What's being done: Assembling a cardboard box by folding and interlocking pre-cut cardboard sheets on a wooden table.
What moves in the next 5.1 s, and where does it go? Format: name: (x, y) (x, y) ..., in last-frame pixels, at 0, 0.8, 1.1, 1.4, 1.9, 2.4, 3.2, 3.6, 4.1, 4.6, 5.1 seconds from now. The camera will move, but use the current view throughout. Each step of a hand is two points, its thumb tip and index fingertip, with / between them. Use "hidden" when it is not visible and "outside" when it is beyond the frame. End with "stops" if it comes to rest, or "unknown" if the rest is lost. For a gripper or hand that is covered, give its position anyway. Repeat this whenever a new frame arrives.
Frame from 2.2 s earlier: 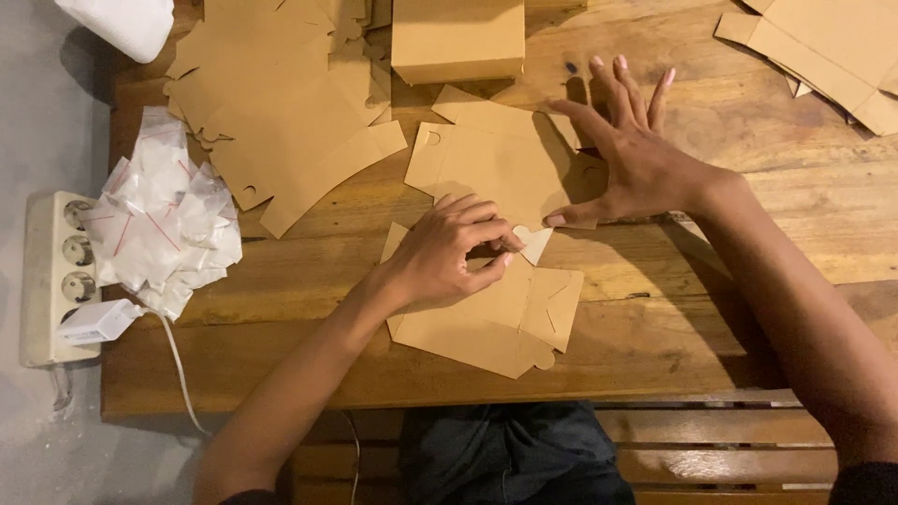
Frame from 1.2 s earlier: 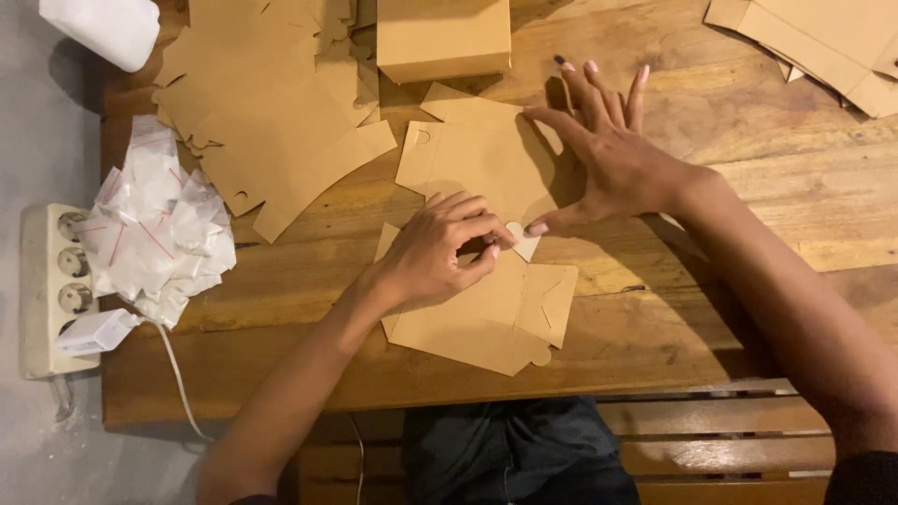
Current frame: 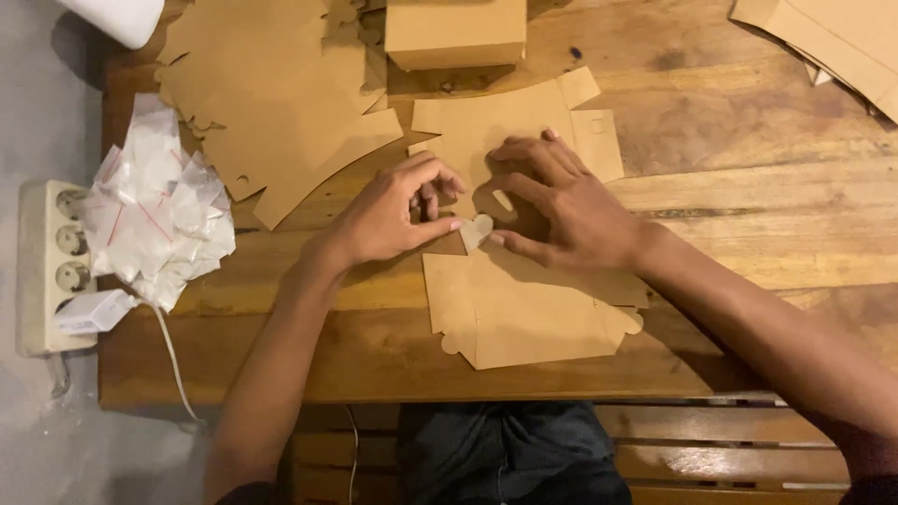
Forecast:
flat die-cut cardboard box blank: (523, 229) (521, 230) (523, 229) (523, 230) (523, 229) (522, 229) (523, 230) (524, 230) (525, 231) (524, 235) (486, 218)
left hand: (458, 226)/(459, 202) (464, 248)/(454, 191) (468, 248)/(455, 193) (457, 228)/(458, 186) (463, 247)/(461, 186) (456, 229)/(457, 183) (458, 229)/(461, 187) (462, 245)/(464, 184) (457, 229)/(463, 181) (444, 242)/(456, 233) (397, 188)/(385, 154)
right hand: (493, 240)/(485, 189) (483, 228)/(471, 155) (483, 228)/(475, 157) (479, 233)/(481, 169) (480, 232)/(480, 169) (480, 232)/(480, 168) (480, 232)/(480, 169) (479, 233)/(479, 169) (483, 221)/(481, 170) (609, 233)/(570, 219) (624, 168)/(613, 160)

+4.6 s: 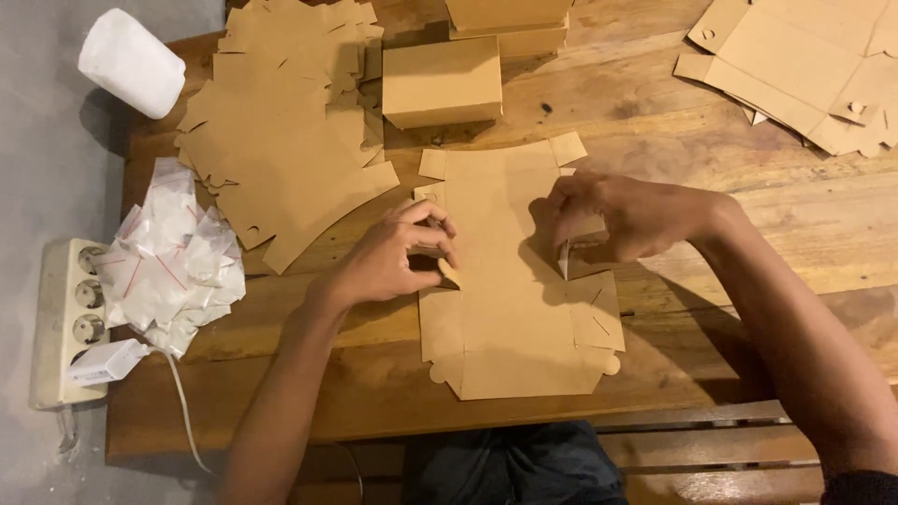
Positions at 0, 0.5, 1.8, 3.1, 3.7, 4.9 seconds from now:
flat die-cut cardboard box blank: (514, 267) (478, 253) (476, 237) (476, 324) stops
left hand: (441, 277)/(451, 268) (397, 230)/(385, 201) (480, 254)/(492, 224) (515, 305)/(532, 280) (524, 304)/(532, 240) (523, 306)/(531, 240)
right hand: (588, 260)/(553, 250) (594, 203)/(585, 196) (560, 184)/(553, 183) (558, 260)/(531, 135) (526, 327)/(500, 166) (529, 324)/(498, 174)

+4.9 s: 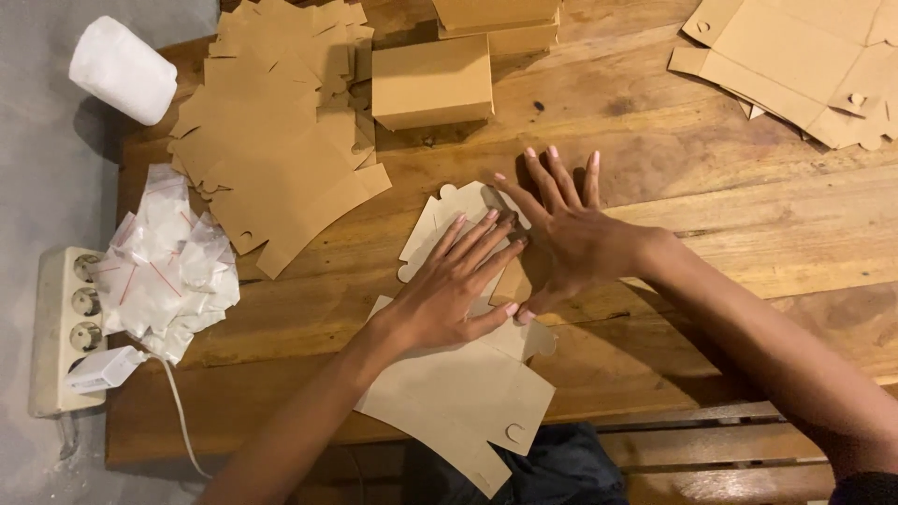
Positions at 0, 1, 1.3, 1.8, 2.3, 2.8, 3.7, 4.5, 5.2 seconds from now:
left hand: (516, 308)/(523, 242) (517, 310)/(522, 243) (516, 308)/(526, 239) (472, 259)/(456, 194) (431, 253)/(401, 226) (435, 250)/(425, 228) (453, 235)/(437, 225) (443, 273)/(430, 239) (450, 235)/(427, 221)
right hand: (523, 326)/(489, 175) (518, 328)/(481, 173) (529, 307)/(502, 152) (536, 283)/(524, 128) (509, 330)/(472, 186) (503, 285)/(482, 192) (473, 256)/(474, 240) (477, 254)/(471, 239) (474, 254)/(470, 234)

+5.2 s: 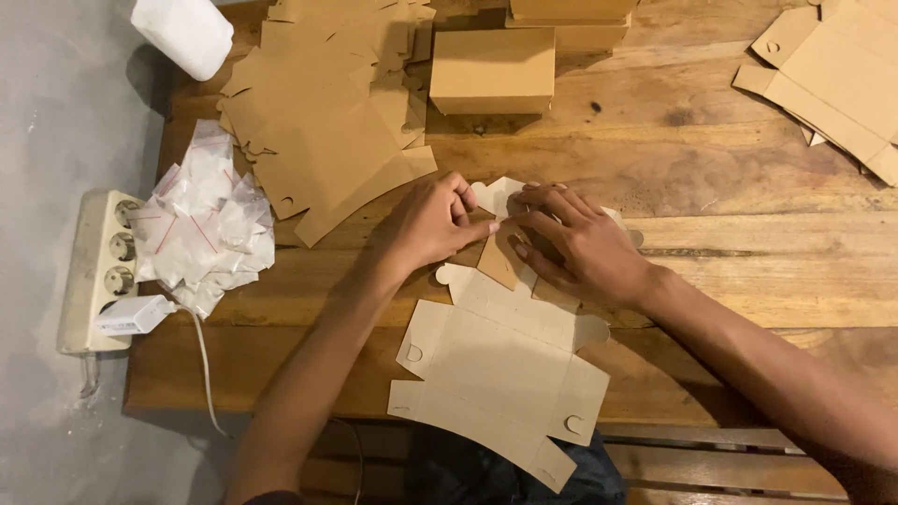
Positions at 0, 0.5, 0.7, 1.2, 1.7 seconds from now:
left hand: (493, 225)/(469, 209) (479, 257)/(471, 212) (492, 239)/(471, 207) (490, 238)/(472, 208) (486, 251)/(473, 205)

